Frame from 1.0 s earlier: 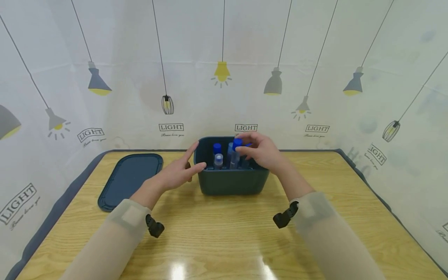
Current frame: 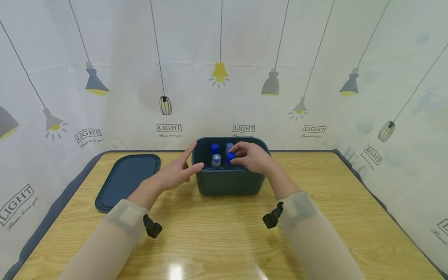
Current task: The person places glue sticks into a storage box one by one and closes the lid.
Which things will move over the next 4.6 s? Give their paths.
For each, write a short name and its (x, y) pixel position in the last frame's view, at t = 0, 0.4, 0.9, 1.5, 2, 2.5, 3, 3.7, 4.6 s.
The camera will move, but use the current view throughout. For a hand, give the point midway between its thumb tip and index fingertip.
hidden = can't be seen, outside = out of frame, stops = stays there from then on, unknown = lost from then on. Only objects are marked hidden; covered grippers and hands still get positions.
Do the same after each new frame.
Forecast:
left hand: (202, 152) (202, 152) (202, 153) (202, 152) (202, 152) (201, 152) (201, 152) (201, 152) (167, 170)
right hand: (231, 157) (231, 157) (230, 157) (230, 156) (231, 152) (242, 139) (266, 149) (265, 153) (266, 153)

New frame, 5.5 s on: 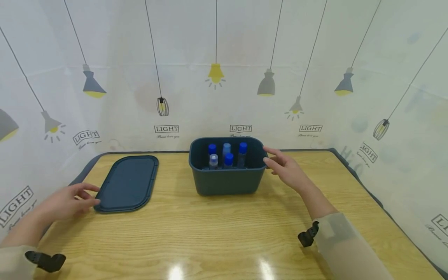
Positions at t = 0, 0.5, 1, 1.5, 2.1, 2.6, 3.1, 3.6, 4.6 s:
dark blue storage box lid: (127, 184) (127, 184) (128, 183) (126, 184) (128, 179) (131, 171) (140, 166) (162, 144) (217, 122)
left hand: (108, 192) (107, 196) (105, 196) (101, 194) (105, 184) (111, 172) (122, 164) (140, 144) (190, 118)

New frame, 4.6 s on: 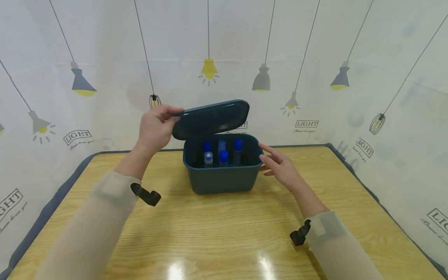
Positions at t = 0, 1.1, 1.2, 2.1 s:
dark blue storage box lid: (211, 120) (226, 137) (225, 139) (223, 150)
left hand: (183, 116) (199, 141) (198, 144) (200, 169)
right hand: (259, 149) (259, 136) (257, 140) (255, 162)

